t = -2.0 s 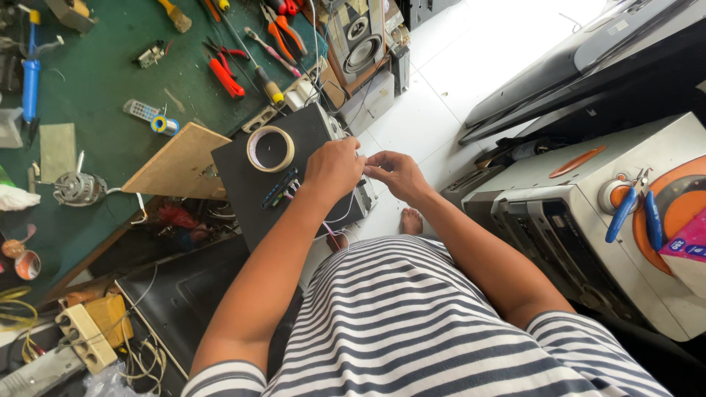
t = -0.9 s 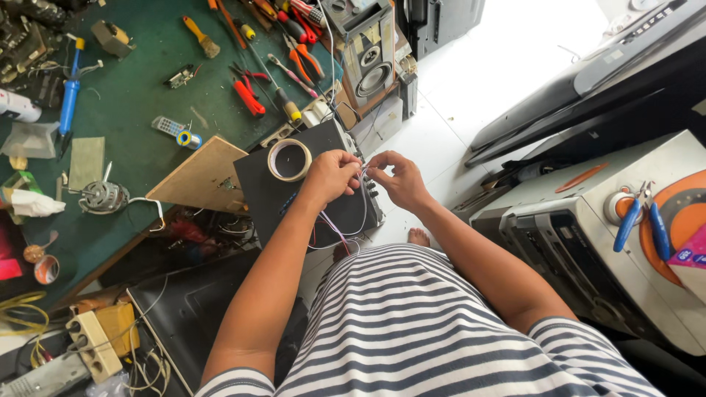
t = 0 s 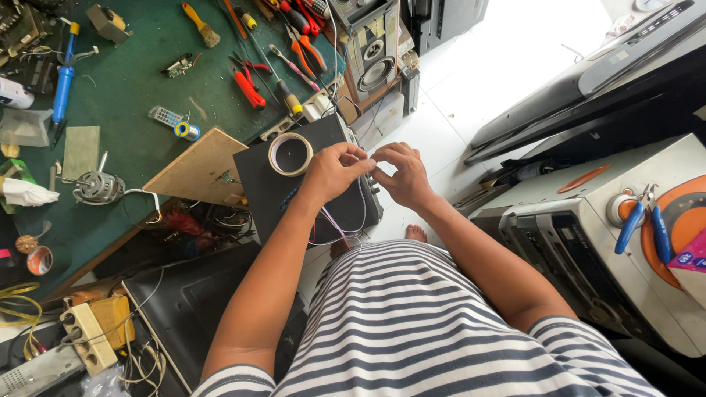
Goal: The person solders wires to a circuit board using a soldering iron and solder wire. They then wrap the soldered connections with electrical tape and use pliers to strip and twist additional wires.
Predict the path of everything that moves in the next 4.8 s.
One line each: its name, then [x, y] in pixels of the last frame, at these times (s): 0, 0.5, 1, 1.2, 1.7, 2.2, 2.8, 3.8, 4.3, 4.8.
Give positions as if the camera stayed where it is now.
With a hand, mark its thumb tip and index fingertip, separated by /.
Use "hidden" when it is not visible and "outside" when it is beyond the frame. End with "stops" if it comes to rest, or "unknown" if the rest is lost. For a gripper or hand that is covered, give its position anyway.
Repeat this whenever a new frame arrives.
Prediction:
left hand: [371, 164]/[365, 161] [358, 164]/[358, 164] [355, 174]/[357, 172] [354, 173]/[357, 171] [353, 166]/[356, 164] [356, 161]/[358, 159] [359, 164]/[359, 161] [354, 160]/[357, 159] [246, 147]/[254, 139] [273, 172]/[270, 165]
right hand: [369, 167]/[371, 165] [366, 170]/[367, 168] [361, 176]/[365, 175] [360, 176]/[364, 172] [357, 172]/[357, 167] [360, 169]/[362, 166] [364, 170]/[364, 166] [360, 174]/[361, 167] [366, 165]/[368, 162] [357, 186]/[361, 161]

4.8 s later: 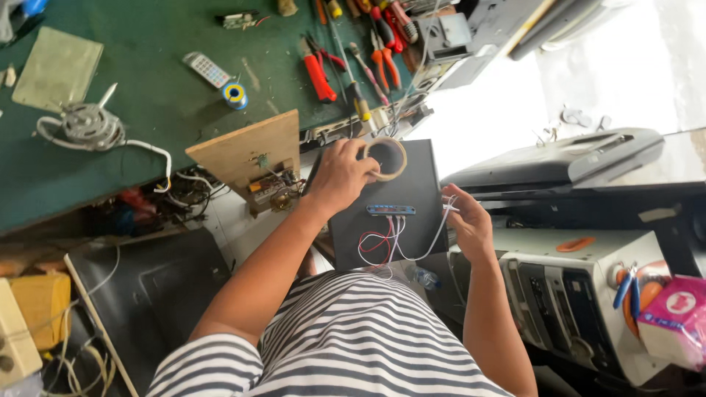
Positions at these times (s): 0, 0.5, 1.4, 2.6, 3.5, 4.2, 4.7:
roll of beige masking tape: [384, 159] [406, 186] [437, 206] [443, 212] [447, 216] [357, 200] [328, 221]
white wire lead on a small blue circuit board: [438, 233] [429, 247] hidden [434, 232] stops
left hand: [374, 178]/[374, 171] [400, 218]/[401, 208] unknown
right hand: [445, 212]/[451, 190] [444, 221]/[466, 192] [500, 240]/[503, 226] [518, 226]/[522, 227] [495, 218]/[497, 216] [386, 159]/[390, 135] [311, 95]/[320, 52]

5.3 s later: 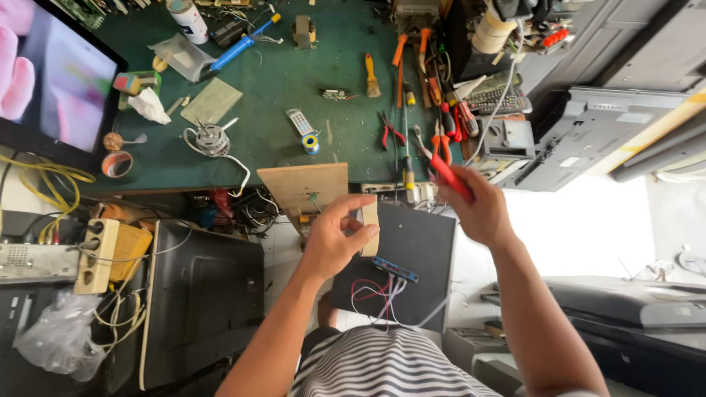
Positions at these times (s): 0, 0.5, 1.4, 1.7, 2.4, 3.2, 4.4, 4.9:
roll of beige masking tape: [367, 225] [393, 241] [354, 218] [360, 229] stops
red utility knife: [448, 174] [451, 256] [411, 232] [438, 245] stops
small piece of beige tape: hidden hidden hidden [425, 234] [534, 297] [480, 275] [472, 264] [471, 265]
left hand: [375, 229]/[371, 198] [414, 258]/[417, 226] [382, 238]/[403, 218] [413, 267]/[424, 218] [506, 316]/[548, 277] [448, 271]/[450, 264] [471, 270]/[468, 265] [460, 267]/[466, 262]
right hand: [434, 185]/[437, 168] [469, 263]/[456, 248] [416, 237]/[421, 232] [445, 237]/[442, 230] [536, 299]/[534, 296] [467, 279]/[481, 272] [459, 267]/[476, 264] [461, 268]/[477, 265]

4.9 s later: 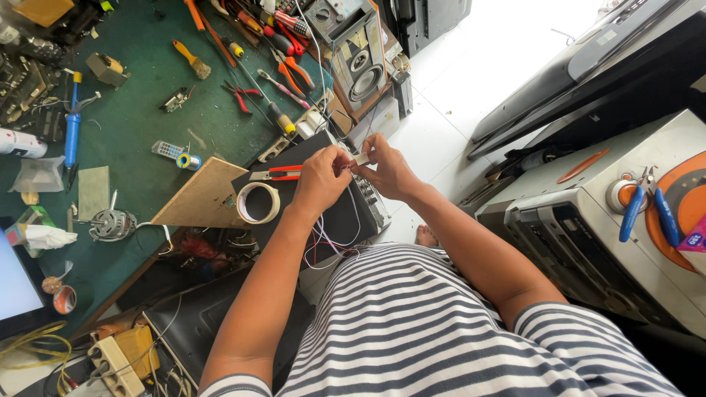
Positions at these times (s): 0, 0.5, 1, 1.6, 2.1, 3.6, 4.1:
right hand: [353, 169]/[366, 154] [354, 171]/[363, 154] [356, 174]/[363, 154] [355, 172]/[359, 167] [352, 172]/[356, 167] [349, 168]/[356, 149] [352, 169]/[361, 154]

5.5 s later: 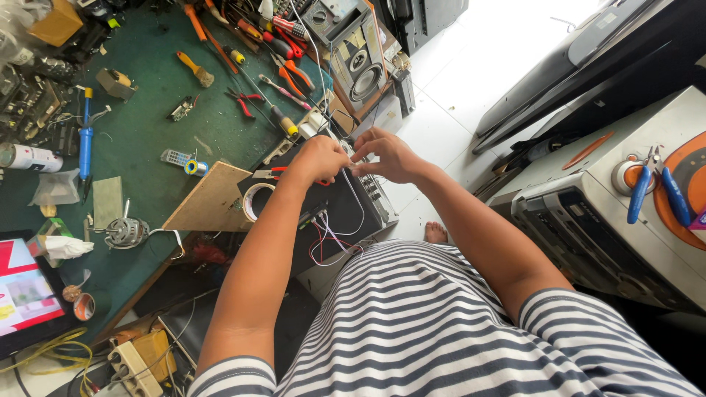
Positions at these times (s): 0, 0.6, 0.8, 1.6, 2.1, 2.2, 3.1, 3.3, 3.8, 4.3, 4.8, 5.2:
left hand: [346, 164]/[345, 169] [345, 163]/[340, 168] [343, 162]/[342, 166] [345, 163]/[348, 168] [350, 162]/[349, 167] [350, 165]/[349, 169] [344, 162]/[349, 163] [346, 163]/[350, 164] [351, 167]/[353, 161] [348, 165]/[350, 154] [346, 168]/[347, 156] [349, 172]/[343, 157]

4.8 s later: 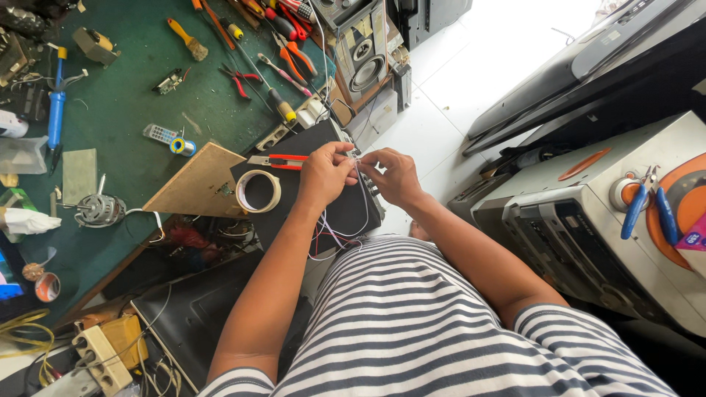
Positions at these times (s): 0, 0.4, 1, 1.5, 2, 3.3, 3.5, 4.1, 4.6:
left hand: [350, 162]/[352, 149] [353, 167]/[349, 150] [350, 169]/[348, 157] [346, 170]/[346, 159] [346, 170]/[354, 166] [356, 159]/[362, 163] [354, 163]/[359, 161] [353, 167]/[357, 158] [356, 168]/[361, 163]

